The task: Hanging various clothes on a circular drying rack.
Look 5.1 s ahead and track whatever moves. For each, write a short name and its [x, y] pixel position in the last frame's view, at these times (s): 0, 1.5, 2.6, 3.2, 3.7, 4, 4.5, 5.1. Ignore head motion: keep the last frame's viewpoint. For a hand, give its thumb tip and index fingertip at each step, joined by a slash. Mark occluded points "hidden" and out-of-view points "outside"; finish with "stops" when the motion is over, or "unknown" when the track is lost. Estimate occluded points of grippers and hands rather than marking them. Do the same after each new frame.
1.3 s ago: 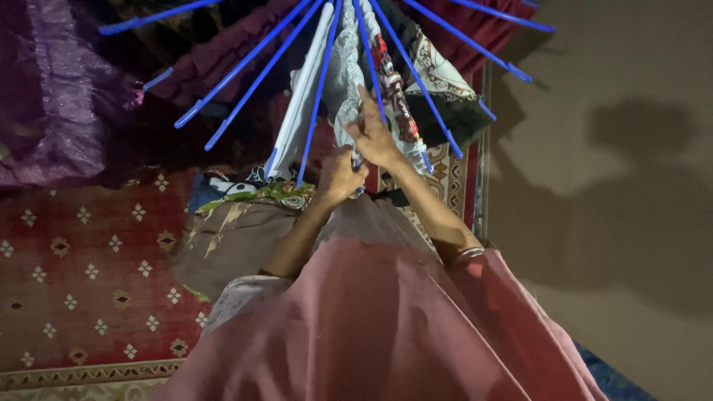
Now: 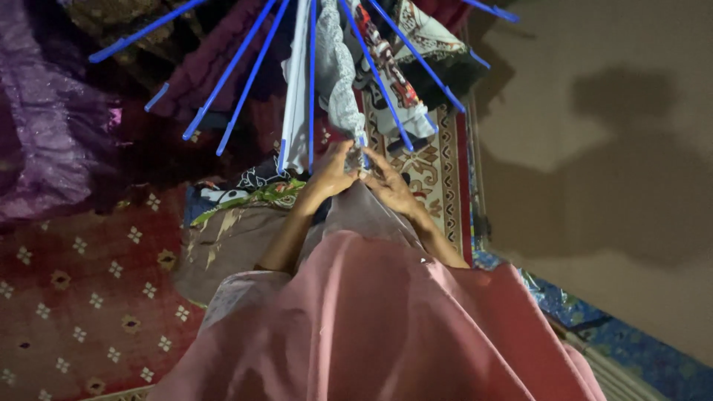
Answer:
light grey ruffled garment: [340, 78] [325, 77] [335, 132] [339, 118] [340, 107] [341, 108] stops
left hand: [360, 175]/[351, 144] [328, 112]/[333, 89] [331, 103]/[306, 68] [331, 73]/[303, 56] [347, 96]/[322, 83] [346, 94]/[305, 76] [335, 93]/[304, 68] [340, 98]/[312, 81]
right hand: [361, 178]/[361, 149] [379, 193]/[374, 180] [365, 197]/[366, 174] [372, 189]/[369, 175] [368, 190]/[369, 160] [369, 191]/[368, 164] [370, 191]/[370, 159] [369, 190]/[371, 166]

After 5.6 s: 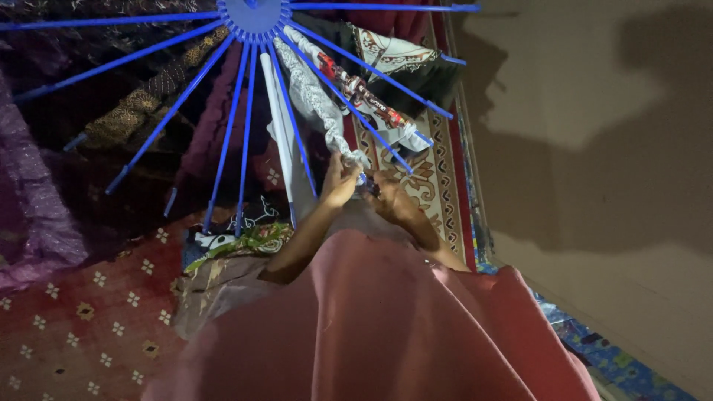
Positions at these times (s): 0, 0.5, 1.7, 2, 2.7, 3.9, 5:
light grey ruffled garment: [323, 111] [332, 115] [338, 119] [338, 120] [329, 109] [334, 113] [332, 106]
left hand: [359, 164]/[336, 152] [320, 110]/[329, 94] [323, 125]/[337, 104] [324, 126]/[346, 109] [354, 163]/[358, 131] [342, 163]/[340, 151] [317, 165]/[313, 151]
right hand: [368, 193]/[369, 182] [375, 180]/[374, 165] [387, 196]/[397, 202] [382, 186]/[375, 187] [375, 181]/[376, 160] [378, 178]/[379, 160] [381, 174]/[383, 162]

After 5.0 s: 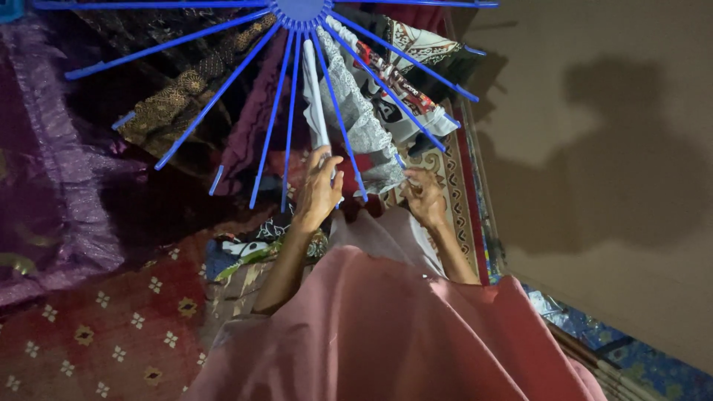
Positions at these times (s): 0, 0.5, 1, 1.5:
light grey ruffled garment: [356, 117] [358, 117] [358, 121] [361, 138]
left hand: [342, 173]/[340, 159] [342, 176]/[335, 156] [348, 167]/[341, 155] [353, 82]/[324, 73]
right hand: [402, 183]/[404, 172] [400, 180]/[398, 167] [398, 178]/[407, 152] [396, 191]/[397, 175]

